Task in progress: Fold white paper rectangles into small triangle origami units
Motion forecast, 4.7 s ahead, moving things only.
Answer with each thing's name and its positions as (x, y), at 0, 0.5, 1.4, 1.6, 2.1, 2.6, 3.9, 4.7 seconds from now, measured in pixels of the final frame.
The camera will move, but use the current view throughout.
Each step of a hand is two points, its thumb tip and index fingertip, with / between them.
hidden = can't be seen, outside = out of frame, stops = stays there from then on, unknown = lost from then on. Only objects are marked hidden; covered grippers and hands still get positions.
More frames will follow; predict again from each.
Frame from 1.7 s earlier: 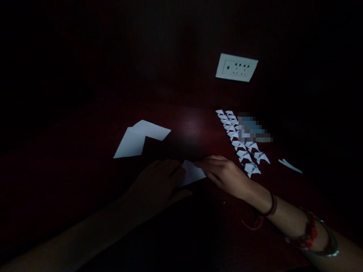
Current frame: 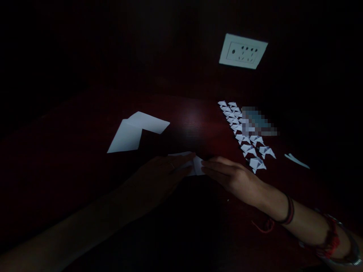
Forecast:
white paper being folded: (193, 164) (194, 164) (195, 164) (195, 164) (197, 164) (197, 165) (194, 162) (199, 168)
left hand: (177, 177)/(195, 168) (181, 177)/(193, 169) (180, 175)/(198, 162) (180, 176)/(197, 162) (182, 175)/(198, 163) (182, 175)/(199, 162) (183, 177)/(204, 170) (190, 176)/(205, 164)
right hand: (211, 177)/(199, 172) (212, 177)/(200, 172) (215, 177)/(203, 172) (220, 180)/(209, 174) (216, 172)/(205, 162) (218, 171)/(210, 166) (222, 174)/(210, 172) (212, 170)/(211, 168)

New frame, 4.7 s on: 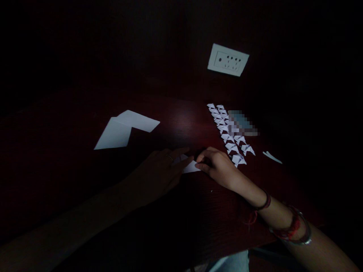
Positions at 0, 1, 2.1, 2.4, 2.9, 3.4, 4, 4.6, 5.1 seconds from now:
white paper being folded: (187, 164) (170, 184) (168, 192) stops
left hand: (178, 171)/(192, 160) (181, 169)/(180, 170) (182, 170)/(182, 174) stops
right hand: (198, 165)/(197, 164) (198, 168)/(193, 172) (200, 171)/(193, 176) (198, 174)/(192, 175) (192, 173)/(187, 175) (197, 168)/(192, 168) (193, 174)/(189, 176) (200, 166)/(196, 170) (198, 169)/(192, 172)

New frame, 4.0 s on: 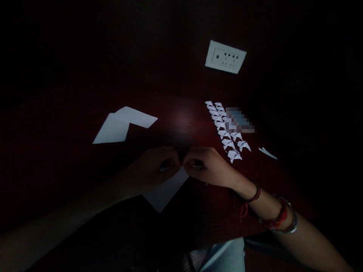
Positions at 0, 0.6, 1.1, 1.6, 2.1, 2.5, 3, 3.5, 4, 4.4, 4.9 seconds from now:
white paper being folded: (164, 187) (166, 184) (165, 186) (166, 187) (168, 181) (180, 155) (180, 152) (179, 156) (184, 157) stops
left hand: (178, 167)/(177, 172) (176, 164)/(175, 169) (176, 165)/(176, 170) (175, 164)/(177, 170) (169, 165)/(170, 169) (158, 148)/(160, 146) (170, 151)/(167, 131) (170, 154)/(178, 141) (172, 162)/(184, 154) (172, 159)/(182, 146) (170, 159)/(180, 149)
right hand: (189, 168)/(185, 170) (196, 161)/(191, 165) (193, 163)/(188, 166) (191, 164)/(186, 166) (194, 159)/(190, 163) (202, 154)/(194, 146) (198, 160)/(185, 155) (193, 160)/(184, 154) (190, 159)/(183, 152) (189, 160)/(181, 152) (190, 161)/(185, 149)

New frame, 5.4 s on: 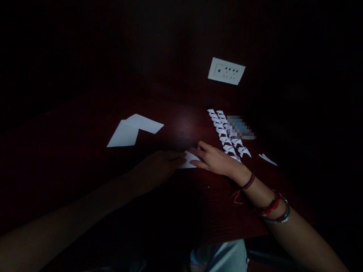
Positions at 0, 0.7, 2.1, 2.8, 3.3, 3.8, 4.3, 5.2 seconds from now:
white paper being folded: (188, 160) (189, 160) (188, 160) (189, 161) (188, 160) (186, 161) (191, 166) (190, 169)
left hand: (174, 167)/(187, 161) (179, 167)/(188, 159) (179, 167)/(187, 159) (178, 167)/(187, 162) (170, 173)/(182, 167) (159, 174)/(176, 165) (173, 177)/(183, 168) (167, 174)/(180, 170)
right hand: (193, 164)/(188, 151) (193, 163)/(188, 149) (192, 164)/(188, 147) (192, 164)/(187, 150) (192, 163)/(187, 150) (192, 166)/(187, 152) (190, 169)/(190, 156) (194, 169)/(186, 163)

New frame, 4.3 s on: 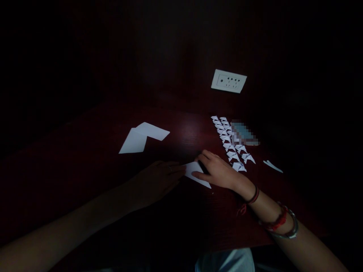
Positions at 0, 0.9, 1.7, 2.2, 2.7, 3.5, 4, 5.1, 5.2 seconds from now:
white paper being folded: (195, 172) (194, 175) (193, 175) (193, 174) (195, 177) (192, 178) stops
right hand: (194, 175)/(194, 163) (198, 175)/(190, 169) (198, 175)/(190, 166) (196, 174)/(192, 164) (197, 172)/(196, 168) (200, 170)/(198, 170) (201, 180)/(194, 182) (203, 173)/(197, 176) (203, 174)/(198, 176)

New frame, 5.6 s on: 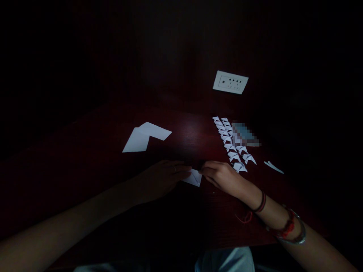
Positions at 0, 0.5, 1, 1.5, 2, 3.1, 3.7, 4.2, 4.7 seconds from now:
right hand: (205, 174)/(200, 177) (207, 176)/(200, 177) (201, 173)/(198, 171) (201, 174)/(192, 170) (203, 175)/(197, 173) (203, 182)/(197, 180) (202, 175)/(197, 162) (202, 200)/(196, 193) (204, 196)/(198, 194)

